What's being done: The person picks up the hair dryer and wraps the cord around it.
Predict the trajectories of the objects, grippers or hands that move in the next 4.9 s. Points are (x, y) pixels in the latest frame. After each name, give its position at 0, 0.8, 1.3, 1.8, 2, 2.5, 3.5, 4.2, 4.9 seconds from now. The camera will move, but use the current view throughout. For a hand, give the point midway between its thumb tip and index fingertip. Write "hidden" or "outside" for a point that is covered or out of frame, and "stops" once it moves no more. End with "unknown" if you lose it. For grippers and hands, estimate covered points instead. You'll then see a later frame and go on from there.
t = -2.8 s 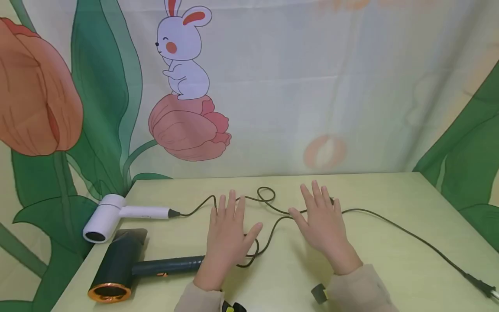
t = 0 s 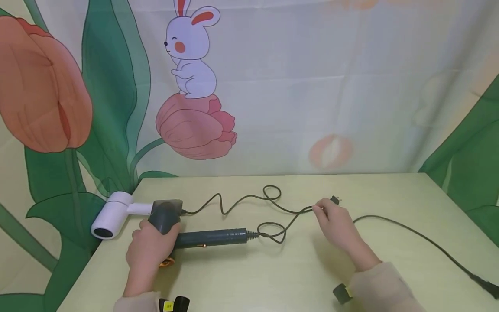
dark green hair dryer with cord: (178, 238) (219, 223) (226, 211) (223, 201) (221, 195) (236, 205) (249, 240) (235, 227) (231, 208)
left hand: (168, 220) (201, 201) (204, 192) (203, 185) (200, 181) (220, 183) (240, 206) (222, 197) (205, 189)
right hand: (301, 203) (308, 178) (301, 227) (300, 247) (302, 245) (304, 226) (311, 170) (324, 154) (324, 235)

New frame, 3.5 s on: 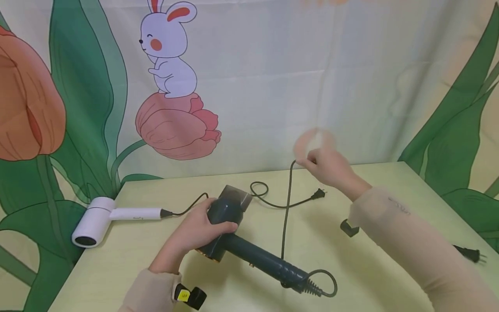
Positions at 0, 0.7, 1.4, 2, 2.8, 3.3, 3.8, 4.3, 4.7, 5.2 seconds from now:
dark green hair dryer with cord: (230, 240) (216, 227) (208, 208) (205, 203) (212, 214) (216, 227) (223, 219) (228, 209) (227, 192) (225, 188)
left hand: (226, 205) (208, 197) (190, 190) (189, 193) (199, 195) (209, 198) (218, 192) (219, 184) (213, 173) (208, 170)
right hand: (295, 165) (305, 149) (305, 230) (306, 252) (285, 220) (286, 191) (287, 167) (290, 166) (286, 181) (283, 207)

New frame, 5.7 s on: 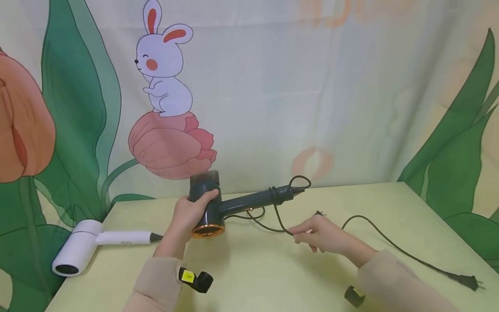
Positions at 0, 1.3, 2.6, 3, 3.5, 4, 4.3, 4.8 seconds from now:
dark green hair dryer with cord: (220, 209) (229, 224) (225, 222) (220, 218) (220, 217) (214, 217) (208, 218) (205, 227)
left hand: (205, 190) (223, 197) (211, 196) (203, 198) (205, 198) (199, 199) (193, 200) (194, 204)
right hand: (279, 226) (287, 200) (277, 201) (273, 214) (273, 226) (280, 232) (286, 235) (290, 218)

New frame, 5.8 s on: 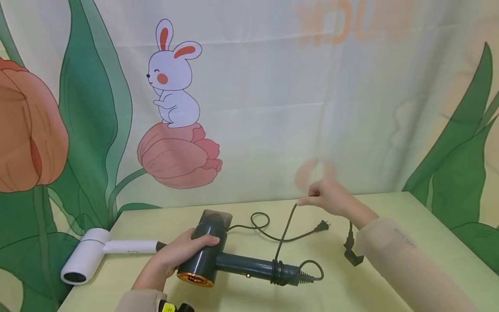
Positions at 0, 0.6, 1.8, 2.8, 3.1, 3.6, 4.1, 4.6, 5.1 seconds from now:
dark green hair dryer with cord: (217, 260) (216, 254) (221, 236) (207, 218) (206, 216) (210, 217) (212, 218) (215, 228) (213, 250)
left hand: (211, 227) (207, 223) (207, 208) (192, 198) (188, 198) (192, 198) (197, 198) (203, 202) (209, 215)
right hand: (295, 199) (293, 195) (272, 212) (286, 245) (286, 256) (280, 246) (277, 240) (280, 239) (288, 218)

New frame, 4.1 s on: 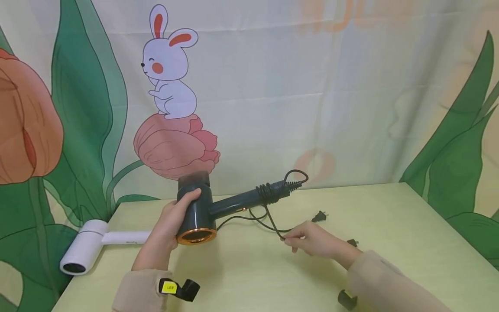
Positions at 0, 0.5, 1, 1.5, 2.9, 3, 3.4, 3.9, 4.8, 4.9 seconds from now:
dark green hair dryer with cord: (211, 211) (214, 220) (211, 242) (216, 249) (205, 239) (205, 238) (206, 231) (203, 219) (197, 208) (198, 206)
left hand: (195, 190) (201, 195) (208, 208) (214, 211) (197, 205) (197, 204) (195, 201) (186, 194) (176, 193) (177, 193)
right hand: (275, 231) (278, 230) (286, 210) (291, 199) (309, 185) (308, 184) (301, 187) (296, 239) (286, 266) (282, 264)

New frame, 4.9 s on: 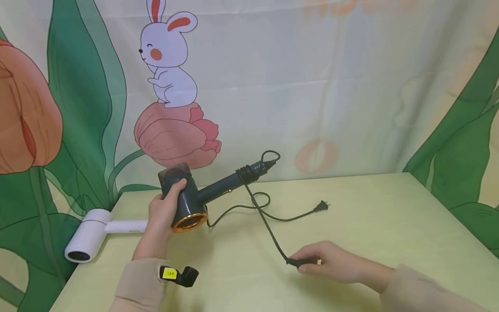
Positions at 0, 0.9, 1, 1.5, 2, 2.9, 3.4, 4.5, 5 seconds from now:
dark green hair dryer with cord: (200, 197) (203, 202) (204, 203) (209, 226) (210, 238) (209, 220) (211, 214) (207, 204) (216, 213)
left hand: (178, 183) (186, 183) (187, 185) (197, 197) (206, 202) (195, 191) (195, 186) (188, 187) (200, 189)
right hand: (283, 253) (284, 224) (283, 220) (278, 200) (284, 186) (284, 203) (273, 211) (267, 225) (276, 215)

